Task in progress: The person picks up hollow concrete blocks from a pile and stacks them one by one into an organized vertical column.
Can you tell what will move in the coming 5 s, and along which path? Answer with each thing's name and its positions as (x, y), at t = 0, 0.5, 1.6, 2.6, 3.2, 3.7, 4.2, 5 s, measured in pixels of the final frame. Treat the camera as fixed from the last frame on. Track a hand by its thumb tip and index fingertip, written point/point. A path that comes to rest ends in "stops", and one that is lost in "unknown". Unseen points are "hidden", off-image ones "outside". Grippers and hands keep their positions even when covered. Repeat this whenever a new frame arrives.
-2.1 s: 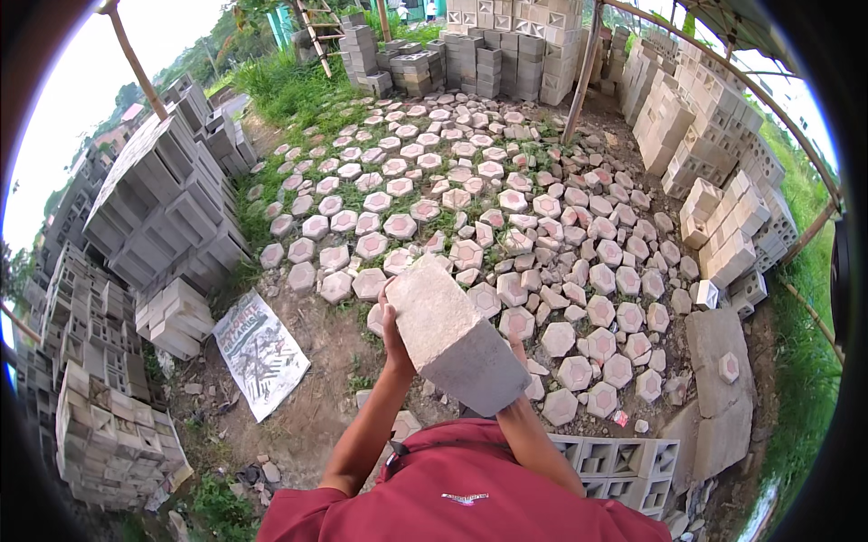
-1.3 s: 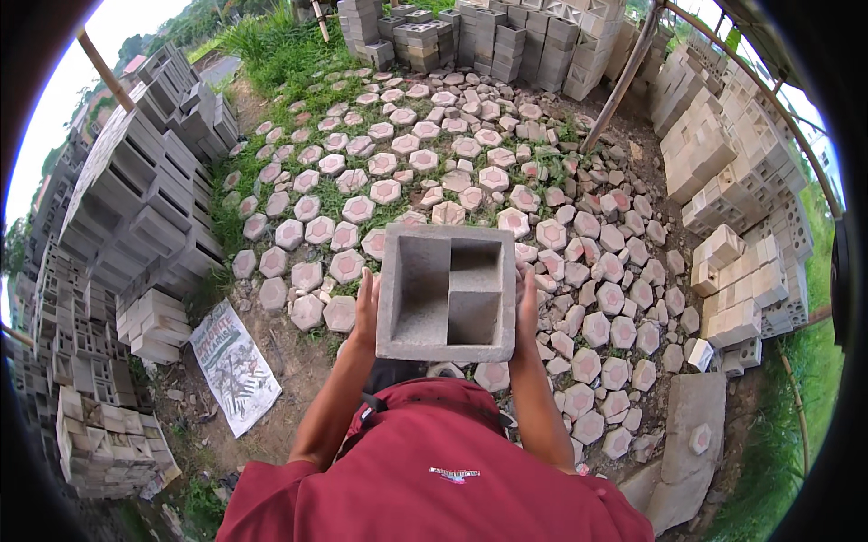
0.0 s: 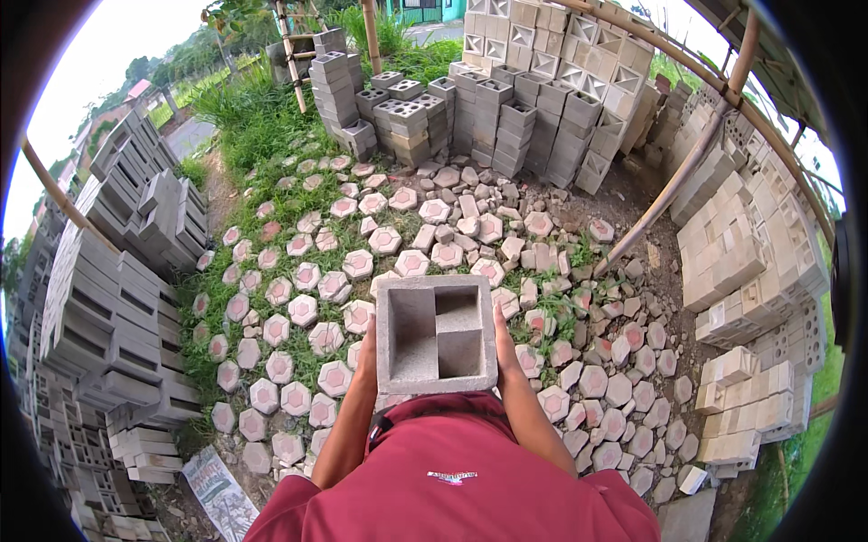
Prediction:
gray concrete block with rectangular compartments: (435, 335) (480, 212) (505, 135) (520, 101) stops
left hand: (369, 314)/(398, 310) (425, 211)/(448, 219) (485, 139)/(485, 149) (495, 111)/(506, 116) (500, 108)/(506, 112) (500, 109)/(504, 112) (498, 109)/(503, 112) (496, 128)/(499, 135)
right hand: (499, 309)/(476, 308) (513, 232)/(505, 230) (520, 166)/(519, 167) (531, 120)/(534, 120) (533, 113)/(535, 116) (551, 119)/(547, 129) (541, 122)/(534, 124) (529, 137)/(528, 146)

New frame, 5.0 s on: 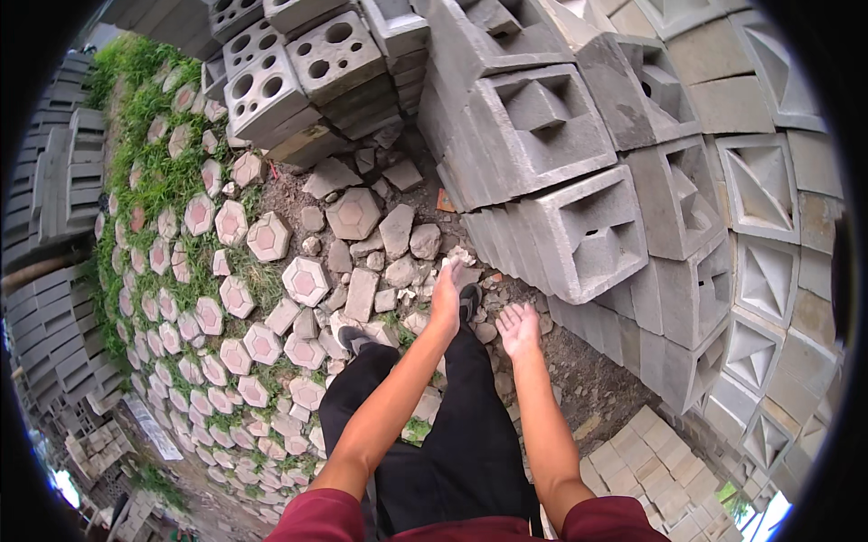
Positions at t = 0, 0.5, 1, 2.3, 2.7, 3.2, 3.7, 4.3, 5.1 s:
left hand: (445, 262)/(456, 256) (236, 386)/(250, 372) (244, 504)/(245, 488) outside/(227, 536) outside outside outside outside outside
right hand: (528, 303)/(512, 303) (303, 338)/(308, 336) (202, 449)/(211, 440) (196, 530)/(200, 526) (201, 539)/(205, 535) outside outside outside outside

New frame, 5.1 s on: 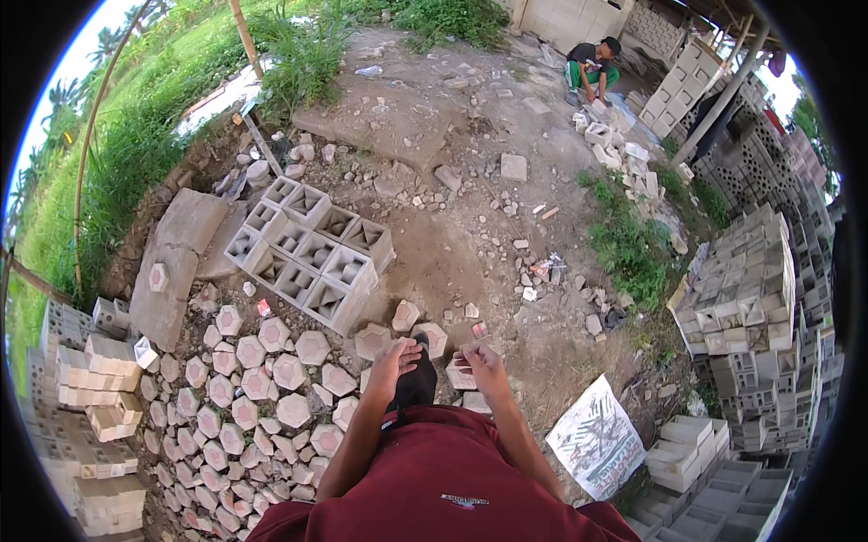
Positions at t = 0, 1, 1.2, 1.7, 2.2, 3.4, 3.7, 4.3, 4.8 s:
gray concrete block with triangular pattern: (336, 224) (336, 224) (336, 224) (336, 224) (336, 224) (309, 209) (307, 192) (340, 144) (388, 124)
left hand: (401, 339)/(413, 341) (387, 167)/(393, 170) (388, 155)/(394, 156) (353, 159)/(357, 159) (336, 157)/(340, 160) (323, 197)/(325, 198) (338, 199)/(339, 201) (360, 156)/(352, 166) (412, 128)/(404, 139)
right hand: (469, 347)/(462, 349) (421, 153)/(422, 158) (415, 134)/(416, 139) (366, 127)/(366, 134) (320, 142)/(321, 146) (319, 208)/(315, 209) (314, 192)/(313, 192) (341, 118)/(337, 134) (394, 92)/(391, 101)

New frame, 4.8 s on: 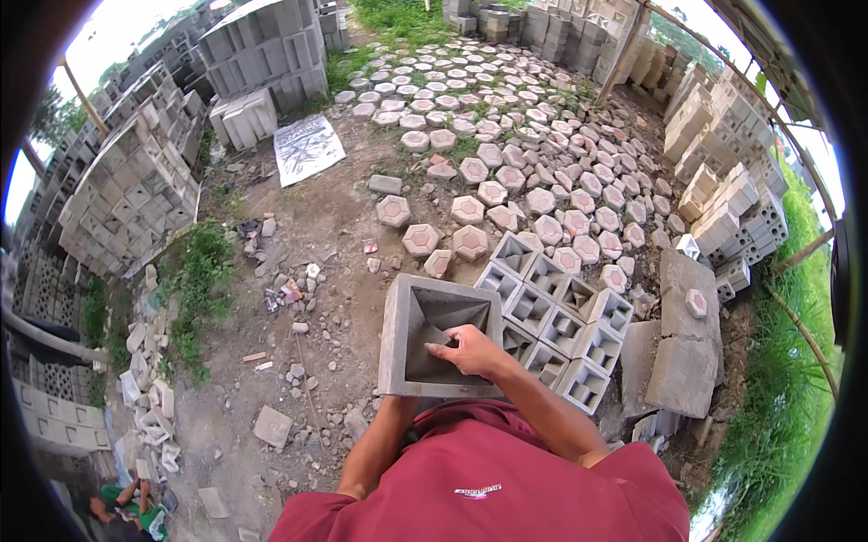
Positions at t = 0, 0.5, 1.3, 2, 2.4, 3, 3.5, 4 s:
gray concrete block with triangular pattern: (442, 337) (382, 298) (369, 114) (401, 57) (429, 29) (451, 23) (461, 21) (478, 13)
left hand: (402, 339)/(418, 329) (344, 303)/(359, 293) (363, 138)/(375, 139) (397, 61)/(407, 67) (420, 35)/(427, 40) (432, 21)/(441, 27) (447, 15)/(455, 22) (466, 6)/(472, 11)
right hand: (428, 347)/(436, 352) (365, 299)/(387, 307) (363, 92)/(368, 100) (424, 38)/(429, 52) (443, 15)/(448, 24) (461, 15)/(467, 26) (487, 18)/(479, 26) (498, 13)/(493, 16)

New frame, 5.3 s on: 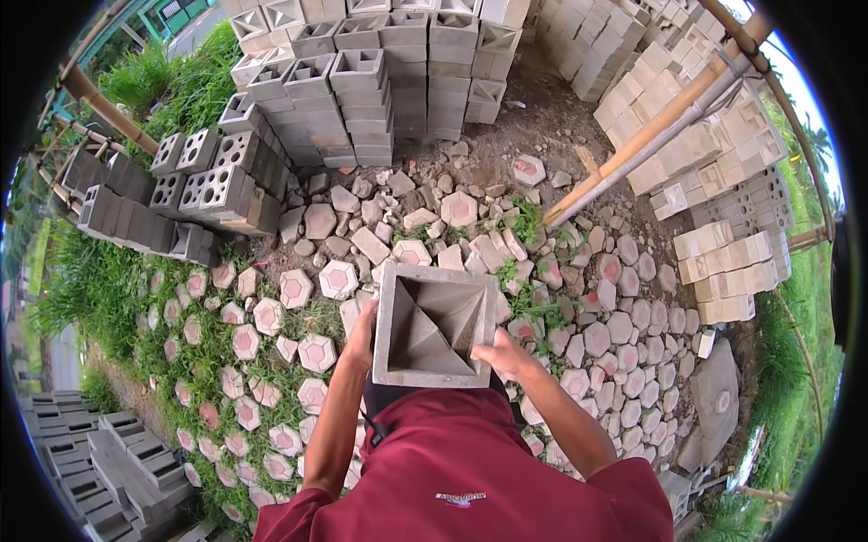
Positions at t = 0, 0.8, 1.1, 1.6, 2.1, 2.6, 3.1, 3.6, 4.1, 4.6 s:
gray concrete block with triangular pattern: (435, 325) (437, 232) (433, 187) (436, 161) (425, 157) (411, 156) stops
left hand: (376, 300)/(401, 299) (393, 232)/(406, 238) (392, 183)/(402, 191) (414, 150)/(408, 165) (412, 163)/(404, 164) (405, 170)/(397, 177) (403, 164)/(396, 168) (425, 171)/(423, 157) stops
right hand: (474, 352)/(470, 337) (465, 228)/(459, 226) (456, 189)/(452, 188) (459, 171)/(456, 171) (440, 165)/(439, 164) (424, 165)/(424, 165) (424, 153)/(429, 160) (435, 168)/(435, 166) (427, 154)/(426, 156) (429, 157)/(427, 156)

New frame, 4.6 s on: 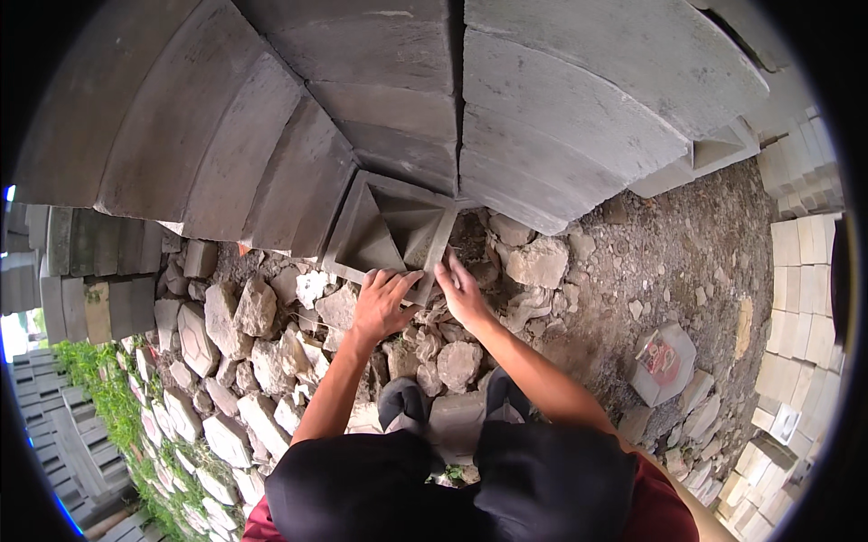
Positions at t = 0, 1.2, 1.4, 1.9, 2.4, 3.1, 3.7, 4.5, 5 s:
small dark stone: hidden hidden hidden hidden (450, 263) (459, 264) (473, 279) (469, 230) (465, 234)
left hand: (422, 309)/(418, 270) (441, 265)/(424, 250) (433, 263)/(418, 246) (436, 263)/(418, 246) (436, 264)/(419, 250) (438, 264)/(418, 251) (438, 268)/(416, 252) (436, 269)/(416, 259) (437, 270)/(416, 260)
right hand: (440, 267)/(446, 247) (469, 291)/(468, 285) (470, 292)/(471, 285) (442, 284)/(447, 265) (444, 270)/(454, 246) (458, 275)/(469, 248) (472, 299)/(482, 272) (472, 253)/(476, 220) (466, 247)/(479, 223)

